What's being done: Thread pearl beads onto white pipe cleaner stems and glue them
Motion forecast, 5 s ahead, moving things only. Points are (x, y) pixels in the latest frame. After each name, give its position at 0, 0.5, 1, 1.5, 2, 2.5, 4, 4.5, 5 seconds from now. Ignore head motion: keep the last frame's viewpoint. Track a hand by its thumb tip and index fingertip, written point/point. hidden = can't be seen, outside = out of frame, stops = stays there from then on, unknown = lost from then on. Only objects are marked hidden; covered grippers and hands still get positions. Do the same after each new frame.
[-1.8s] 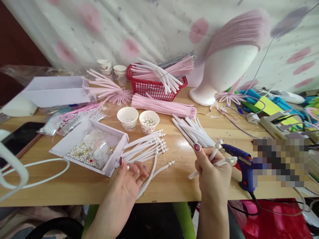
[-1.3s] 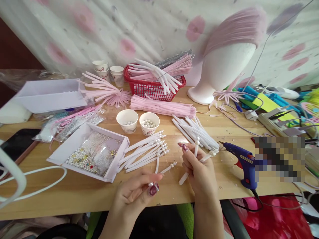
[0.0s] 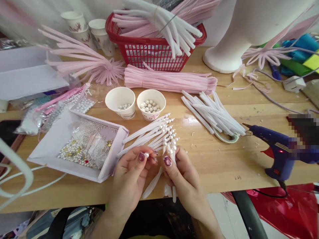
folded white pipe cleaner with pearl tips: (172, 166) (171, 162) (176, 164) (176, 166) (178, 165) (177, 164) (172, 184) outside outside
left hand: (146, 149)/(150, 151) (150, 150)/(148, 147) (148, 154)/(148, 155) (151, 156)/(150, 157) (151, 155)/(150, 156) (152, 156)/(150, 156) (178, 164)/(175, 154) unknown
right hand: (165, 156)/(161, 161) (163, 156)/(163, 163) (164, 158)/(166, 167) (163, 160)/(166, 169) (165, 159)/(168, 169) (163, 158)/(165, 168) (167, 167)/(161, 174) outside/(245, 213) unknown

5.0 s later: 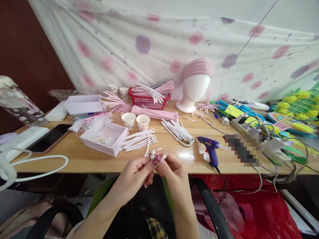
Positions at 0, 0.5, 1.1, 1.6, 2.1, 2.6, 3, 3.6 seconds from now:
folded white pipe cleaner with pearl tips: (155, 166) (149, 156) (143, 150) (141, 145) (141, 146) (145, 145) stops
blue hot glue gun: (210, 147) (210, 147) (210, 147) (197, 145) (175, 142) (176, 142) (173, 142) (172, 142)
left hand: (162, 158)/(159, 175) (151, 151)/(147, 166) (145, 141)/(149, 153) (138, 142)/(144, 141) (133, 147)/(147, 138) (135, 147)/(149, 138) stops
right hand: (157, 155)/(151, 157) (154, 148)/(149, 147) (205, 148)/(219, 155) unknown

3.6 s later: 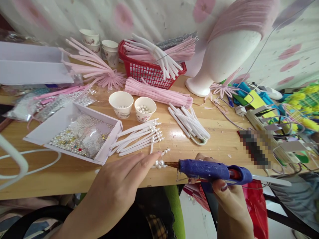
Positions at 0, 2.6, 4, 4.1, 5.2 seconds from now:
folded white pipe cleaner with pearl tips: (155, 165) (152, 164) (153, 157) (153, 157) (163, 172)
blue hot glue gun: (210, 172) (224, 142) stops
left hand: (137, 166)/(162, 154) (158, 151)/(161, 143) (106, 127)/(112, 133) (105, 126)/(110, 133) (135, 130)/(130, 159)
right hand: (218, 183)/(193, 185) (198, 177)/(194, 172) (147, 150)/(139, 151) (147, 149)/(138, 152) (153, 165)/(146, 190)

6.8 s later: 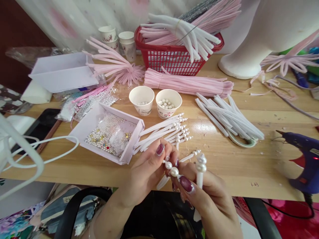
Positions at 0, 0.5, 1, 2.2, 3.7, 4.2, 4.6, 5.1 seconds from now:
folded white pipe cleaner with pearl tips: (198, 188) (198, 189) (198, 188) (203, 186) (162, 183) (158, 171) (171, 176) (171, 178)
blue hot glue gun: (308, 153) (308, 153) (308, 153) (308, 153) (316, 159) (316, 179) (316, 217) (316, 217)
left hand: (162, 142)/(167, 163) (173, 151)/(171, 164) (175, 153)/(167, 162) (168, 141)/(178, 153) (175, 169)/(176, 173) (177, 160)/(174, 166) (179, 167)/(184, 172) (181, 169)/(184, 173)
right hand: (178, 176)/(189, 206) (181, 178)/(193, 205) (181, 179)/(192, 206) (188, 176)/(187, 198) (314, 158)/outside unknown

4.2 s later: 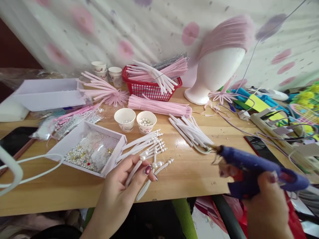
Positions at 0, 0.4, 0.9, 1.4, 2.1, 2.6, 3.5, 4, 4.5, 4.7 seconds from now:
folded white pipe cleaner with pearl tips: (136, 174) (145, 175) (146, 177) (146, 176) (147, 177) stops
blue hot glue gun: (236, 168) (224, 185) stops
left hand: (150, 163)/(149, 169) (152, 168)/(155, 171) (153, 169)/(155, 171) (155, 169)/(155, 171) (154, 170)/(157, 172) (150, 172)/(155, 172) (151, 173)/(156, 174) stops

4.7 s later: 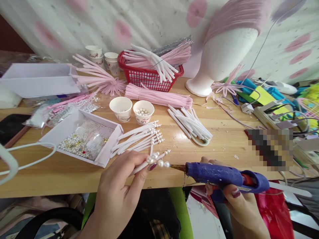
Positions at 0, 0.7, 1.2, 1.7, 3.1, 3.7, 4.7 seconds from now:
folded white pipe cleaner with pearl tips: (142, 167) (142, 169) (141, 168) (142, 170) (147, 191) (135, 196) (161, 178)
blue hot glue gun: (221, 178) (223, 179) (223, 180) (224, 182) (239, 165) (242, 145) (242, 145)
left hand: (144, 163)/(150, 163) (145, 163)/(150, 168) (146, 164)/(151, 164) (147, 165)/(152, 167) (166, 167)/(158, 178) (155, 169)/(151, 174) (94, 130)/(104, 130)
right hand: (229, 185)/(202, 165) (239, 188)/(201, 192) (232, 191)/(200, 192) (237, 191)/(203, 200) (235, 161)/(216, 169) (244, 161)/(254, 167) (166, 165)/(154, 171)

